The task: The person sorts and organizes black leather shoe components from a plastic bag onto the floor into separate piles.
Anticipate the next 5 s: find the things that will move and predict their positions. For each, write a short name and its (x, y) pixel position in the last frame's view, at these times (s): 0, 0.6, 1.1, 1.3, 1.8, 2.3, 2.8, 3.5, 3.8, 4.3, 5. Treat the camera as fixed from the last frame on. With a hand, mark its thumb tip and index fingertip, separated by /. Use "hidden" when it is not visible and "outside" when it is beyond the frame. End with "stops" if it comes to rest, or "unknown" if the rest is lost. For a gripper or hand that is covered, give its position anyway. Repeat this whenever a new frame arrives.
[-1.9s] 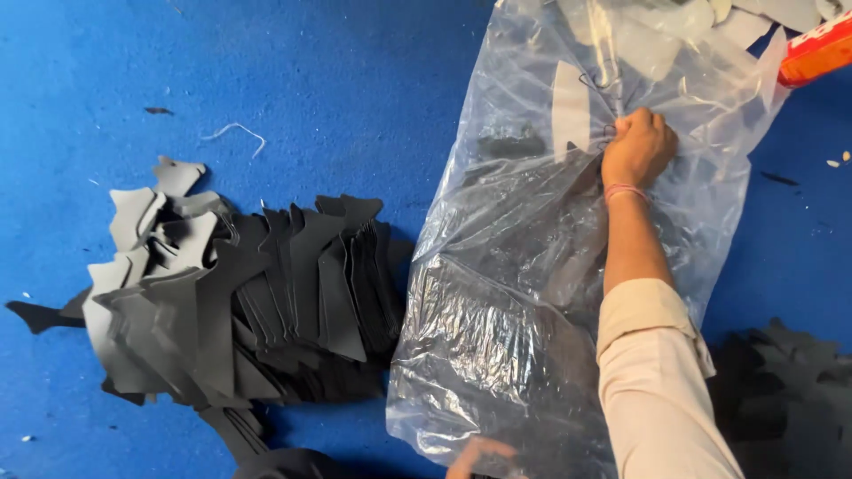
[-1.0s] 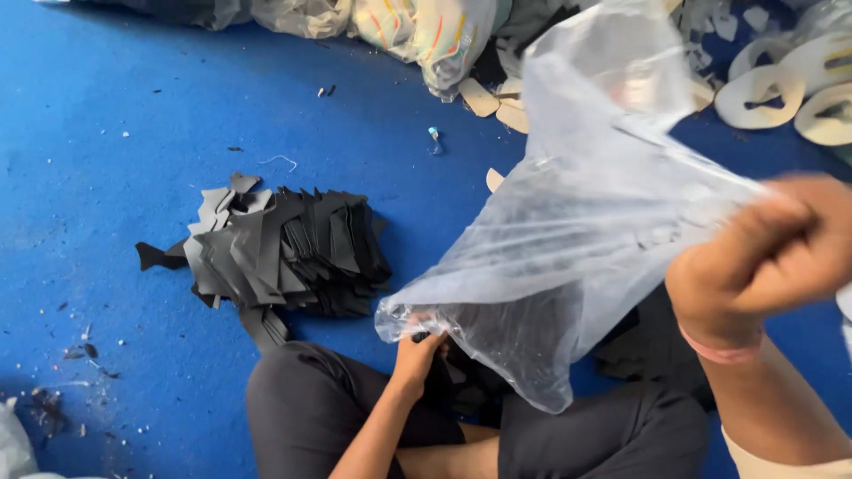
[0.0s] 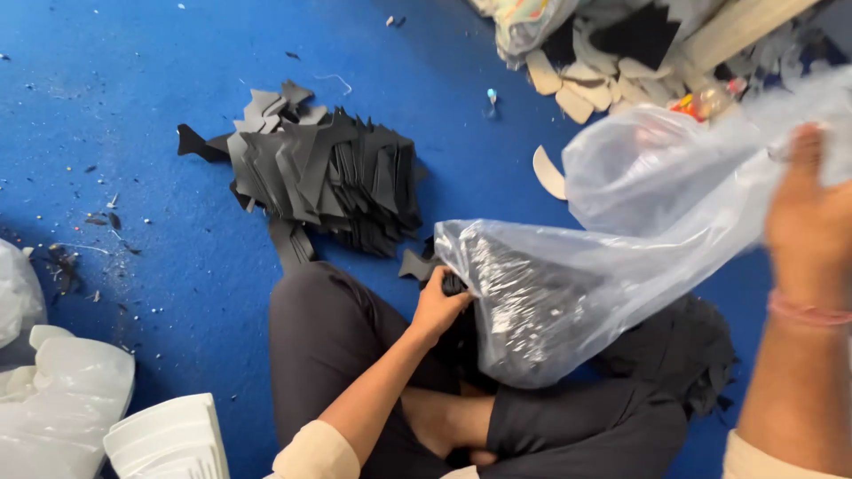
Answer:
clear plastic bag of leather pieces: (619, 246) (584, 214) (590, 215) (586, 215) (580, 220) stops
thick bunch of black leather pieces: (454, 285) (455, 287) (450, 282) (454, 281) (445, 276) (452, 241) hidden hidden hidden hidden (473, 328)
stacked pile of black leather pieces: (324, 173) (324, 173) (324, 173) (324, 173) (324, 173) (324, 173) (341, 146) stops
loose heap of black leather pieces: hidden (491, 325) (491, 325) (491, 325) (491, 325) (491, 325) (502, 308) (495, 308) (501, 310) (523, 306) (523, 306)
left hand: (473, 296)/(461, 281) (479, 292)/(466, 275) (473, 287)/(462, 269) (476, 284)/(466, 264) (464, 278)/(453, 258) (456, 245)/(455, 225) (418, 200)/(414, 196) (395, 198)/(418, 193) (385, 200)/(404, 192) (393, 189)/(410, 179) (493, 337)/(496, 316)
right hand: (808, 168)/(836, 174) (548, 269)/(575, 266) (598, 290)/(594, 295) (577, 299)/(570, 306) (580, 322)/(588, 311) (590, 314)/(599, 310) (454, 330)/(465, 302) (460, 336)/(459, 309) (464, 333)/(463, 306) (444, 310)/(467, 289) (495, 327)/(499, 319)

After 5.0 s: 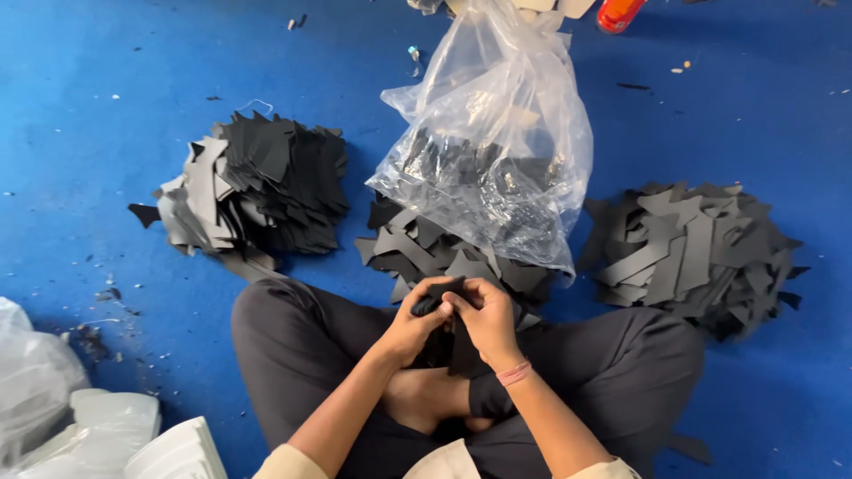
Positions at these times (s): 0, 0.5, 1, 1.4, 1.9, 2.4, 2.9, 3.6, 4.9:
thick bunch of black leather pieces: (429, 306) (415, 295) (412, 298) (402, 295) (420, 308) (396, 296) (394, 290) (385, 283) (405, 301)
black leather piece: (458, 319) (445, 298) (440, 295) (606, 231) hidden hidden hidden hidden hidden
black leather piece: hidden hidden hidden hidden hidden (456, 281) (695, 224) hidden hidden
left hand: (451, 308)/(452, 282) (433, 302)/(427, 262) (436, 301)/(424, 288) (431, 302)/(413, 264) (431, 302)/(436, 265) (418, 292)/(409, 279) (420, 288)/(408, 269) (399, 279)/(388, 258) (428, 299)/(416, 283)
right hand: (446, 297)/(453, 285) (447, 296)/(452, 276) (441, 303)/(447, 284) (602, 242)/(609, 245) (524, 260)/(531, 259) (471, 302)/(477, 277) (693, 250)/(716, 246) (469, 295)/(468, 277) (457, 298)/(447, 293)

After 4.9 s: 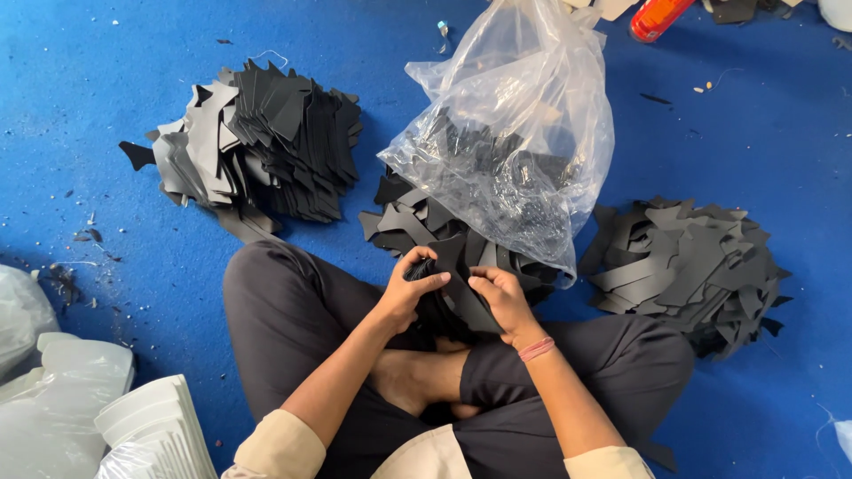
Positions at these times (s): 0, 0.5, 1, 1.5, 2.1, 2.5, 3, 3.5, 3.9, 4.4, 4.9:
thick bunch of black leather pieces: (423, 277) (429, 283) (429, 285) (421, 275) (432, 284) (436, 288) (436, 287) (448, 303) (421, 307) (336, 268) (405, 305)
black leather piece: hidden hidden (468, 288) (488, 273) (466, 281) (464, 283) (463, 275) (691, 226) hidden hidden hidden
black leather piece: hidden hidden hidden hidden hidden hidden hidden hidden hidden (382, 235) (447, 315)
left hand: (447, 278)/(437, 261) (425, 276)/(424, 233) (415, 247)/(421, 230) (425, 263)/(424, 240) (453, 282)/(452, 267) (456, 289)/(458, 274) (457, 286)/(456, 269) (453, 293)/(447, 280) (415, 284)/(418, 256) (301, 234)/(306, 216) (415, 286)/(419, 261)
right hand: (473, 283)/(462, 277) (567, 258)/(573, 260) (464, 293)/(479, 275) (481, 282)/(484, 277) (462, 290)/(460, 272) (461, 300)/(458, 283) (459, 293)/(459, 284) (657, 245)/(668, 255) (457, 251)/(462, 240) (388, 258)/(401, 243) (454, 310)/(436, 297)

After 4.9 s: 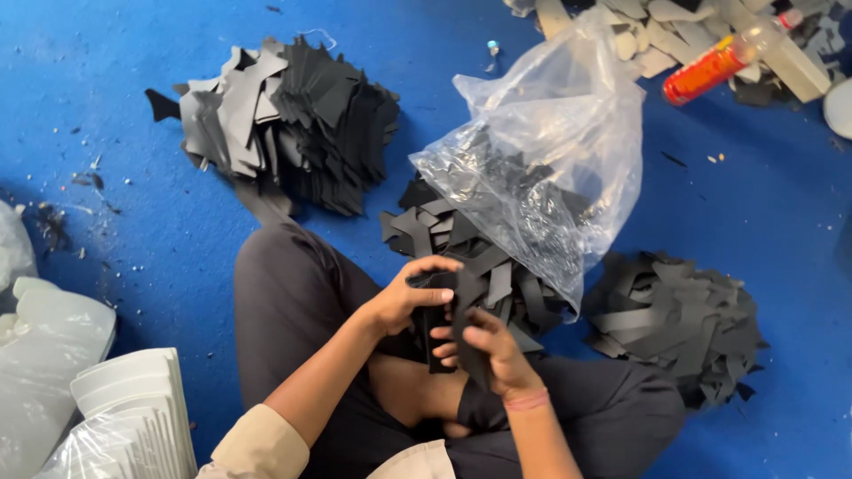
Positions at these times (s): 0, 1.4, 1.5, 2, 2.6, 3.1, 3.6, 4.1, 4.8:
thick bunch of black leather pieces: (434, 309) (457, 318) (445, 326) (383, 281) (421, 322) (446, 308) (431, 325) (406, 311) (406, 299)
black leather piece: (470, 326) (710, 310) hidden hidden hidden hidden hidden hidden hidden
black leather piece: hidden hidden hidden (432, 234) (468, 313) (478, 295) (696, 313) hidden hidden
left hand: (448, 291)/(455, 267) (455, 307)/(465, 272) (453, 307)/(464, 279) (395, 240)/(398, 233) (461, 294)/(464, 282) (464, 289)/(459, 281) (466, 320)/(479, 300) (461, 317)/(465, 298) (446, 278)/(451, 253)
right hand: (480, 322)/(460, 306) (676, 321)/(691, 326) (660, 313)/(676, 320) (422, 259)/(437, 237) (468, 326)/(465, 313) (480, 311)/(491, 308) (698, 318)/(714, 317) (419, 259)/(426, 234) (456, 294)/(460, 286)

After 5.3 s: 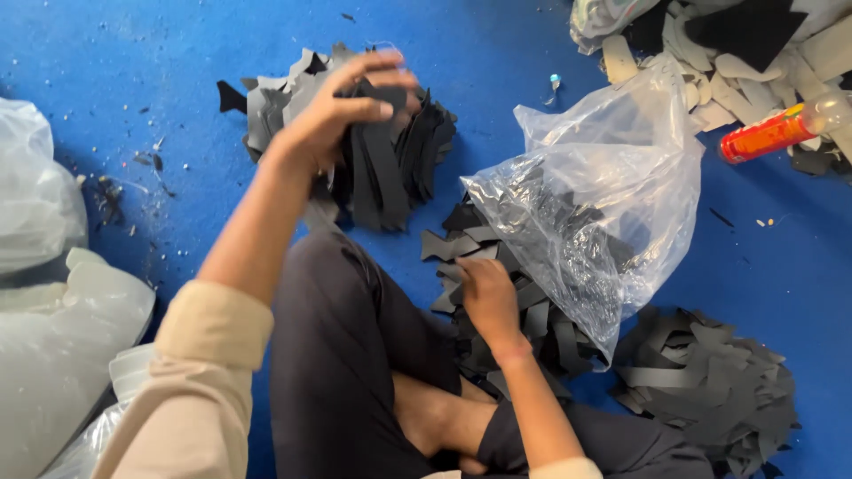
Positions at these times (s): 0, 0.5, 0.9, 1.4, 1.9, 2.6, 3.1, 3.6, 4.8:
thin bunch of black leather pieces: (450, 246) (441, 244) (428, 277) (422, 275) (416, 269) (429, 276) (430, 282) (519, 381) (529, 384)
left hand: (384, 120)/(395, 64) (361, 142)/(333, 97) (428, 259)/(438, 248) (407, 234)/(416, 215) (402, 236)/(418, 216) (388, 226)/(426, 221) (414, 230)/(445, 229) (490, 303)/(517, 316) (465, 312)/(470, 299)
right hand: (467, 270)/(465, 258) (453, 263)/(454, 252) (437, 299)/(441, 299) (446, 280)/(448, 259) (665, 382)/(676, 374) (445, 246)/(453, 220) (449, 293)/(451, 274) (501, 347)/(511, 336) (739, 437)/(829, 467)

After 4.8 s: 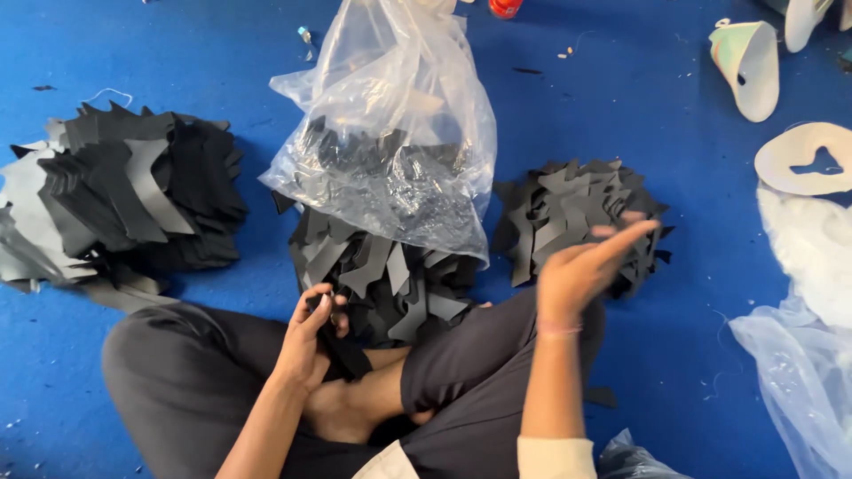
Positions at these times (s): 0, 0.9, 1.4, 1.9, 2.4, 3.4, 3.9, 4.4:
thin bunch of black leather pieces: (335, 339) (294, 366) (294, 366) hidden hidden (255, 380) (319, 349) (292, 374)
loose heap of black leather pieces: (383, 273) (378, 274) (381, 252) (378, 261) stops
black leather piece: hidden hidden hidden hidden hidden (393, 317) (591, 224) hidden
left hand: (325, 299)/(327, 284) (352, 328)/(352, 256) (359, 312)/(358, 237) (352, 309)/(352, 283) (333, 296)/(325, 273) (313, 302)/(341, 278) (295, 292)/(334, 279) (232, 312)/(275, 285)
right hand: (584, 238)/(643, 214) (412, 331)/(406, 247) (436, 293)/(437, 226) (443, 345)/(472, 335) (453, 344)/(472, 336) (393, 326)/(388, 278) (582, 244)/(609, 218) (411, 299)/(418, 284)

